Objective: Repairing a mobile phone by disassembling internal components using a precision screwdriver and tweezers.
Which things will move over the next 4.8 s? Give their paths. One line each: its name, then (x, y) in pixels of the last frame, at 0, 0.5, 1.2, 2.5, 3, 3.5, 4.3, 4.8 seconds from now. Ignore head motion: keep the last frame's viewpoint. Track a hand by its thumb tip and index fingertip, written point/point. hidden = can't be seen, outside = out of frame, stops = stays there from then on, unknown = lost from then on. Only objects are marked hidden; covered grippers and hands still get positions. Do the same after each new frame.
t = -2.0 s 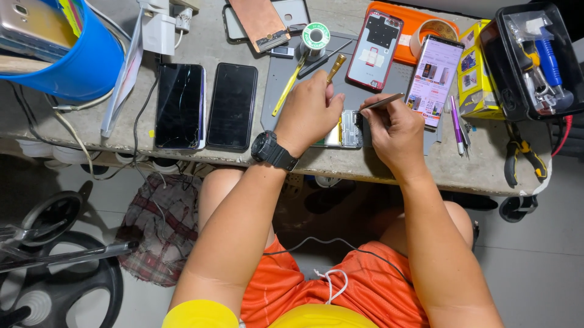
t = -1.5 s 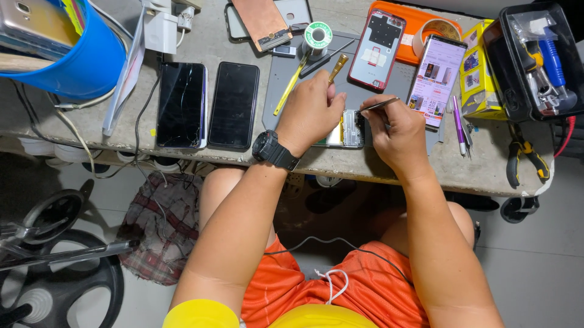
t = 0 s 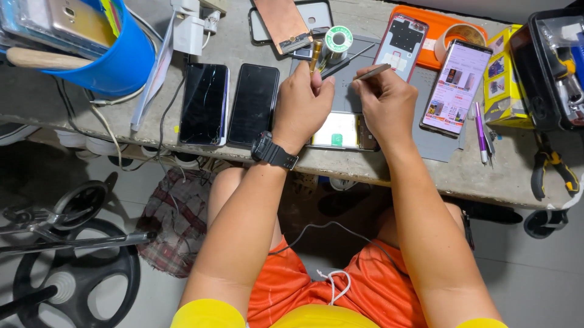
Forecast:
gold precision screwdriver: (315, 57) (327, 56) (361, 58) (370, 69) (395, 105) (391, 111) (399, 115) (388, 140)
metal tweezers: (370, 74) (366, 79) (376, 76) (412, 109) (425, 120) stops
opened phone with exposed battery: (336, 131) (336, 131) (336, 131) (336, 131) (336, 131) (352, 128) (356, 129) (373, 144)
small motherboard cover plate: (367, 133) (367, 133) (367, 133) (367, 133) (367, 133) (371, 131) (377, 121) (382, 113)
left hand: (329, 80)/(314, 89) (336, 86)/(324, 81) (338, 86)/(343, 75) (353, 79)/(363, 85) (401, 112)/(400, 99) (351, 140)/(363, 98) (353, 146)/(351, 118) (384, 144)/(397, 126)
right hand: (358, 83)/(358, 77) (354, 84)/(356, 76) (358, 83)/(361, 75) (409, 129)/(408, 116) (404, 121)/(403, 112) (394, 126)/(393, 120) (397, 129)/(390, 124) (408, 120)/(409, 113)

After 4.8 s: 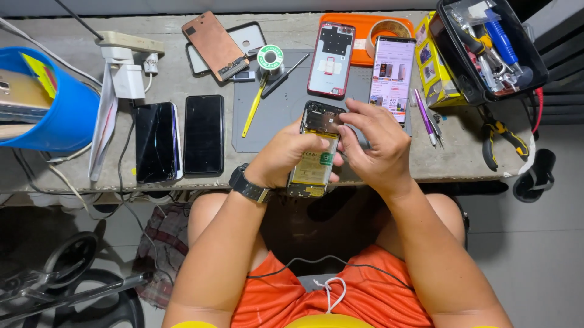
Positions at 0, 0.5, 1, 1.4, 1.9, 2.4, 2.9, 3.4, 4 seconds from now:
gold precision screwdriver: (324, 147) (327, 168) (322, 161) (372, 108) (363, 105) (357, 98) stops
opened phone with exposed battery: (315, 150) (300, 142) (289, 136) (302, 141) (304, 139) (302, 137) (299, 140) (300, 142) (308, 145)
small motherboard cover plate: (322, 118) (306, 112) (294, 101) (307, 107) (308, 105) (304, 104) (300, 105) (301, 107) (318, 109)
left hand: (330, 148)/(340, 127) (307, 142)/(324, 116) (294, 133)/(321, 107) (313, 137)/(323, 116) (315, 133)/(322, 109) (312, 130)/(322, 104) (309, 130)/(316, 96) (311, 132)/(318, 98) (305, 105)/(336, 117)
right hand: (342, 122)/(341, 115) (333, 156)/(332, 157) (328, 164)/(332, 164) (373, 132)/(379, 136) (365, 124)/(366, 130) (399, 94)/(417, 76) (364, 89)/(420, 47) (369, 86)/(416, 48) (320, 122)/(321, 116)

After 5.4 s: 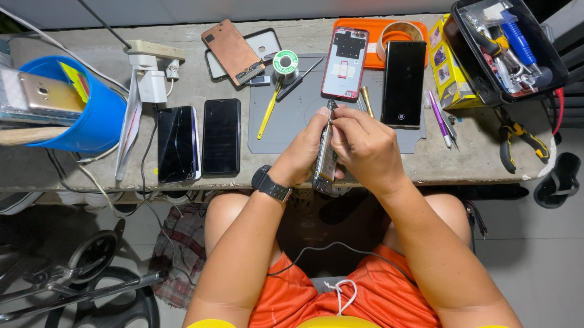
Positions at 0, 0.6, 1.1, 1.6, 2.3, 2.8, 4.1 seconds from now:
opened phone with exposed battery: (326, 149) (328, 150) (328, 149) (325, 151) (314, 152) (316, 153) (291, 151)
small motherboard cover plate: (330, 111) (336, 116) (357, 106) (359, 104) (347, 102) (350, 104) (329, 109)
left hand: (328, 114)/(348, 126) (324, 114)/(344, 123) (320, 111)/(356, 111) (313, 110)/(353, 104) (301, 110)/(343, 102) (303, 112)/(345, 102) (273, 113)/(312, 99)
right hand: (336, 122)/(335, 124) (355, 117)/(351, 119) (371, 109)/(368, 106) (371, 111)/(368, 107) (360, 109)/(358, 106) (364, 109)/(362, 107) (341, 107)/(343, 100)

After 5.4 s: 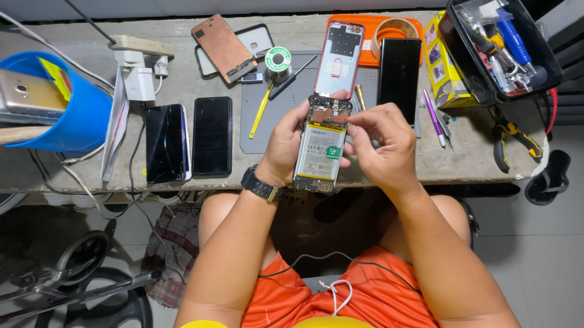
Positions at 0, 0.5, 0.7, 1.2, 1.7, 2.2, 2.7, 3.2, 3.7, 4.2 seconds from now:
left hand: (311, 96)/(348, 101) (316, 101)/(349, 100) (317, 104)/(349, 95) (315, 104)/(349, 93) (314, 105)/(348, 91) (309, 104)/(345, 89) (311, 101)/(345, 92) (310, 100)/(347, 91) (309, 101)/(338, 111) (307, 98)/(334, 114)
right hand: (356, 123)/(350, 118) (352, 130)/(350, 126) stops

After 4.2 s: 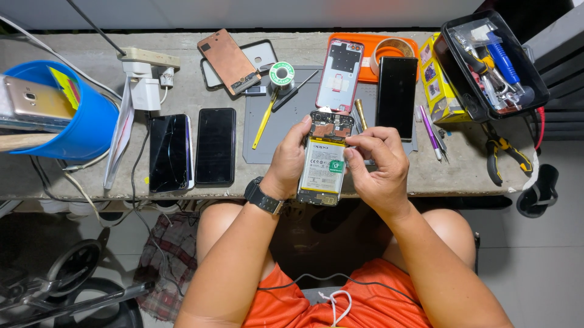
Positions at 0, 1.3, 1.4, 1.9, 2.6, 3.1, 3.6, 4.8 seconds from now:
opened phone with exposed battery: (325, 159) (330, 159) (329, 158) (327, 159) (336, 160) stops
left hand: (309, 112)/(334, 127) (315, 116)/(337, 121) (311, 118)/(333, 119) (309, 125)/(328, 127) (322, 129)/(337, 130) (317, 127)/(338, 125) stops
right hand: (350, 147)/(349, 137) (348, 141)/(349, 130) (345, 143)/(346, 135) (340, 145)/(340, 141) (348, 150)/(352, 145) (352, 152)/(349, 142) (354, 157)/(348, 150) (358, 157)/(351, 147)

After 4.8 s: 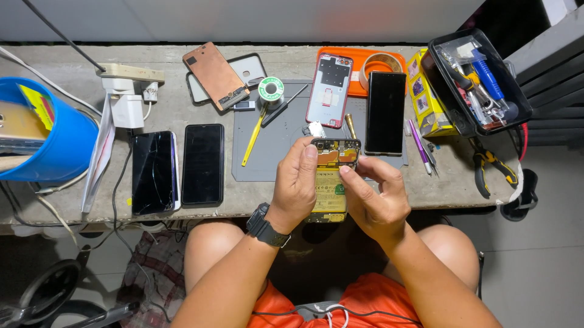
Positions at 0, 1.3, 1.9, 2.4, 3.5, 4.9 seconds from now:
left hand: (307, 148)/(330, 147) (301, 143)/(322, 146) (314, 147)/(334, 148) (311, 150)/(328, 148) (310, 150)/(329, 149) (329, 161)/(333, 135)
right hand: (349, 176)/(342, 167) (339, 187)/(337, 165) (339, 168)/(339, 163) (336, 166)/(336, 161) (334, 175)/(337, 165) (336, 180)/(331, 167)

